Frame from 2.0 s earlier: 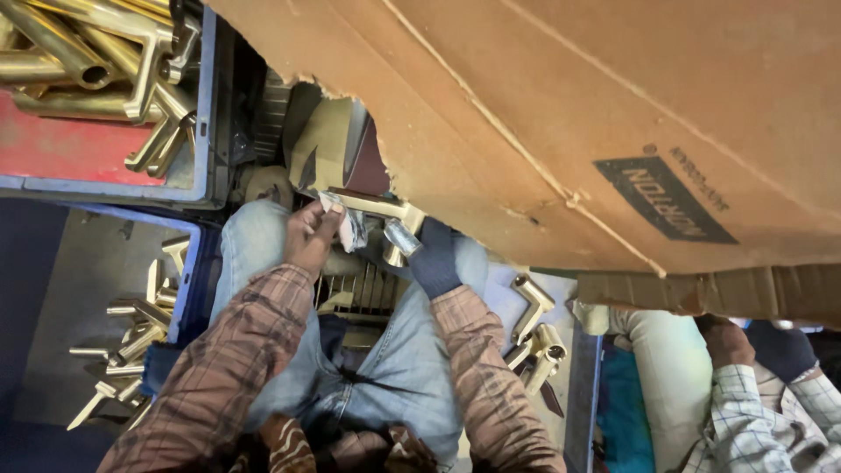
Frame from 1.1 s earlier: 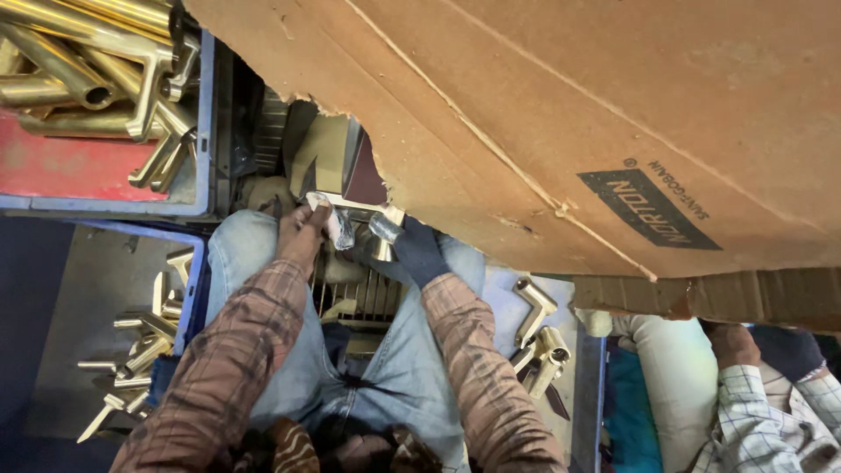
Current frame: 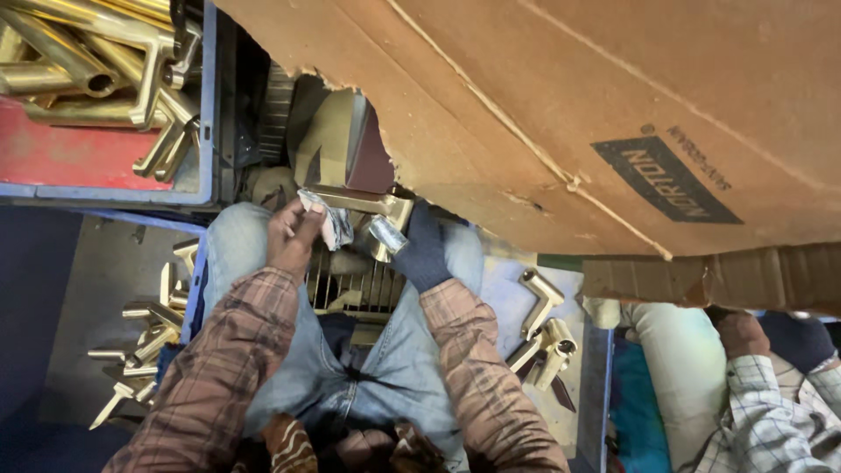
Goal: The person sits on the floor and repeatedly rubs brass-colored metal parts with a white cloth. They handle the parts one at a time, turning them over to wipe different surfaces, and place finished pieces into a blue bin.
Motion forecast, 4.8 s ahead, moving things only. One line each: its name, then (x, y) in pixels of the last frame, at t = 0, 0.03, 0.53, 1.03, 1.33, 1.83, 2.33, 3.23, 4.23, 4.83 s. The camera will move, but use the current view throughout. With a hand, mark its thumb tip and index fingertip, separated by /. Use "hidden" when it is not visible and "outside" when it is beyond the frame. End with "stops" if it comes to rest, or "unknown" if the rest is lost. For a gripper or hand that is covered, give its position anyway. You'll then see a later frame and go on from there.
white cloth: (330, 223) (330, 223) (325, 265) (326, 317) (372, 347) (381, 332) (340, 291) (361, 233) (368, 228) (369, 230)
brass faucet body: (374, 208) (375, 206) (369, 262) (377, 351) (373, 398) (369, 382) (397, 306) (393, 213) (403, 217) (401, 214)
left hand: (318, 209)/(327, 204) (318, 207)/(327, 203) (308, 252)/(322, 237) (322, 323)/(346, 296) (360, 356)/(384, 333) (373, 357)/(389, 323) (337, 301)/(355, 270) (365, 231)/(369, 221) (369, 219)/(372, 217) (367, 217)/(375, 220)
right hand: (378, 229)/(396, 205) (377, 229)/(395, 204) (376, 308)/(397, 259) (374, 378)/(409, 339) (357, 420)/(370, 372) (364, 420)/(367, 385) (412, 315)/(415, 286) (423, 237)/(424, 218) (426, 228)/(426, 206) (439, 202)/(446, 180)

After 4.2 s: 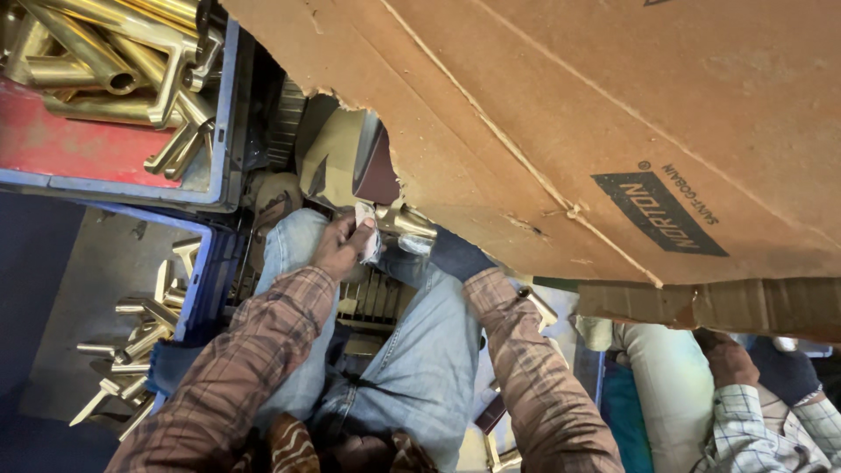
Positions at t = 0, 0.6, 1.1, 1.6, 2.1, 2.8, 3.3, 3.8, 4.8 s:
white cloth: (368, 233) (369, 234) (368, 237) (363, 236) (330, 298) (319, 372) (319, 375) (337, 395) (330, 296)
brass faucet body: (403, 223) (402, 221) (394, 220) (395, 218) (382, 304) (401, 381) (386, 385) (345, 432) (353, 315)
left hand: (370, 223)/(373, 221) (368, 221)/(376, 224) (368, 222)/(375, 223) (364, 223)/(372, 226) (335, 309)/(347, 277) (316, 381)/(331, 352) (325, 404)/(321, 341) (339, 419)/(365, 383) (336, 299)/(350, 276)
right hand: (426, 236)/(427, 214) (441, 211)/(449, 190) (442, 199)/(450, 179) (439, 197)/(445, 177) (375, 303)/(379, 274) (376, 354)/(388, 327) (366, 385)/(376, 339) (373, 392)/(376, 345) (341, 357)/(345, 319)

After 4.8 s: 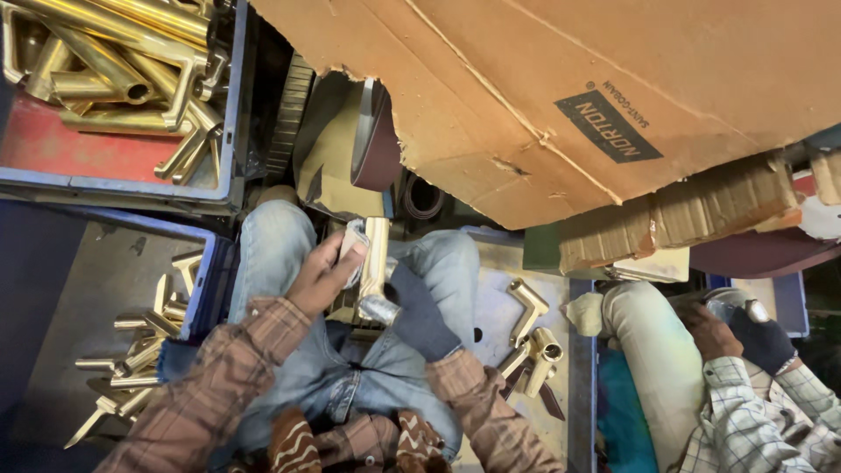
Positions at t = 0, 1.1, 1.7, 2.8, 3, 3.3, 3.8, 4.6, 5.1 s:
white cloth: (353, 250) (362, 213) (362, 213) (348, 215) (353, 263) (318, 306) (70, 373) (229, 287) (310, 259)
brass faucet body: (374, 265) (372, 223) (372, 223) (358, 228) (340, 248) (297, 287) (101, 371) hidden hidden
left hand: (360, 250)/(369, 235) (371, 211)/(374, 213) (370, 210)/(376, 209) (359, 208)/(359, 201) (346, 278)/(341, 244) (319, 329)/(307, 291) (82, 362)/(51, 367) (243, 284)/(233, 275) (323, 263)/(315, 264)
right hand: (365, 301)/(367, 270) (358, 253)/(367, 238) (358, 252)/(369, 236) (351, 259)/(358, 238) (351, 291)/(350, 258) (316, 325)/(311, 292) (314, 339)/(314, 304) (452, 288)/(457, 269) (555, 353)/(575, 357)

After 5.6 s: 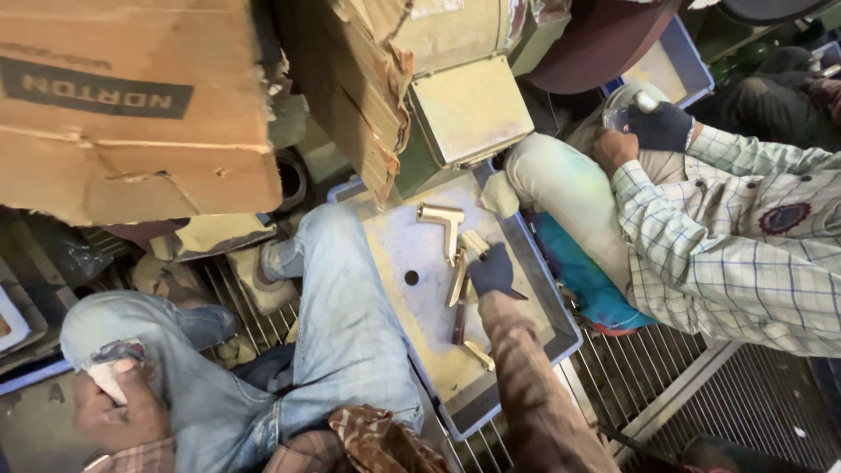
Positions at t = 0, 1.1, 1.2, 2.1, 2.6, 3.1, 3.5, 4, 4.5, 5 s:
white cloth: (112, 371) (108, 390) (119, 385) (110, 304) (105, 297) (101, 281) (130, 279) (121, 276) stops
brass faucet body: (476, 247) (260, 309) (268, 310) (256, 247) (251, 248) (229, 236) (231, 235) (223, 235) stops
left hand: (125, 369)/(127, 364) (114, 375)/(149, 360) (120, 370)/(155, 355) (93, 302)/(117, 271) (94, 289)/(110, 266) (87, 271)/(103, 259) (106, 267)/(122, 257) (100, 262)/(119, 256) stops
right hand: (469, 252)/(486, 244) (207, 381)/(226, 309) (208, 369)/(220, 303) (205, 279)/(208, 243) (193, 244)/(178, 238) (179, 223)/(166, 223) (188, 218)/(174, 217) (189, 211)/(177, 211) (178, 211)/(171, 219) (176, 211)/(174, 216)

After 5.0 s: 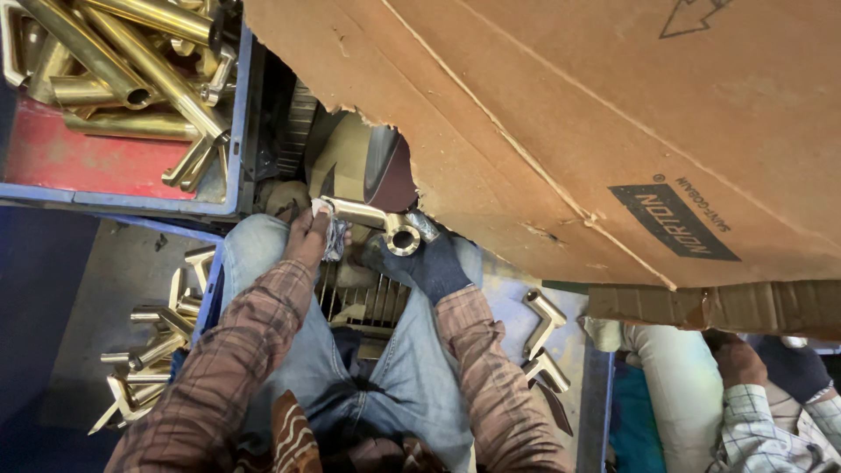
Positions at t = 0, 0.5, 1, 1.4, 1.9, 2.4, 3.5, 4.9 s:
white cloth: (330, 229) (331, 227) (335, 228) (341, 229) (349, 230) (356, 232) (365, 235) (338, 298)
brass faucet body: (381, 221) (380, 221) (384, 221) (390, 223) (398, 226) (404, 229) (416, 232) (407, 316)
left hand: (325, 208)/(338, 212) (326, 207)/(338, 207) (330, 206)/(342, 207) (336, 207)/(348, 205) (344, 209)/(357, 210) (351, 211)/(362, 212) (364, 216)/(374, 217) (330, 291)/(353, 269)
right hand: (417, 215)/(406, 214) (418, 214)/(403, 215) (422, 217)/(410, 212) (433, 219)/(414, 215) (397, 245)/(416, 227) (408, 257)/(423, 232) (456, 231)/(434, 230) (438, 350)/(437, 292)

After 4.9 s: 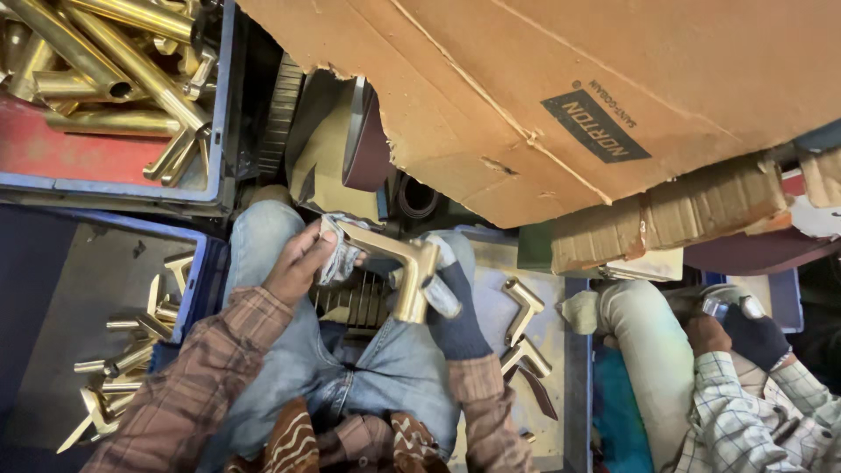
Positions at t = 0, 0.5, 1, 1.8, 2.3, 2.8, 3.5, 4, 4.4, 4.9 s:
white cloth: (338, 248) (322, 222) (320, 216) (325, 211) (335, 213) (343, 215) (354, 217) (352, 247) (349, 266) (347, 234)
brass faucet body: (401, 260) (377, 212) (372, 202) (373, 201) (383, 204) (391, 207) (404, 209) (404, 253) (405, 287) (405, 235)
left hand: (331, 240)/(351, 225) (319, 203)/(330, 201) (317, 196)/(326, 201) (321, 190)/(332, 194) (332, 192)/(343, 195) (340, 194)/(350, 199) (352, 195)/(362, 199) (352, 226)/(365, 227) (343, 254)/(363, 246) (345, 221)/(357, 217)
right hand: (429, 282)/(426, 240) (419, 208)/(400, 202) (406, 194)/(393, 188) (405, 191)/(392, 191) (416, 195)/(401, 193) (395, 226)/(406, 207) (426, 208)/(415, 205) (434, 249)/(428, 240) (404, 312)/(422, 272) (414, 254)/(430, 224)

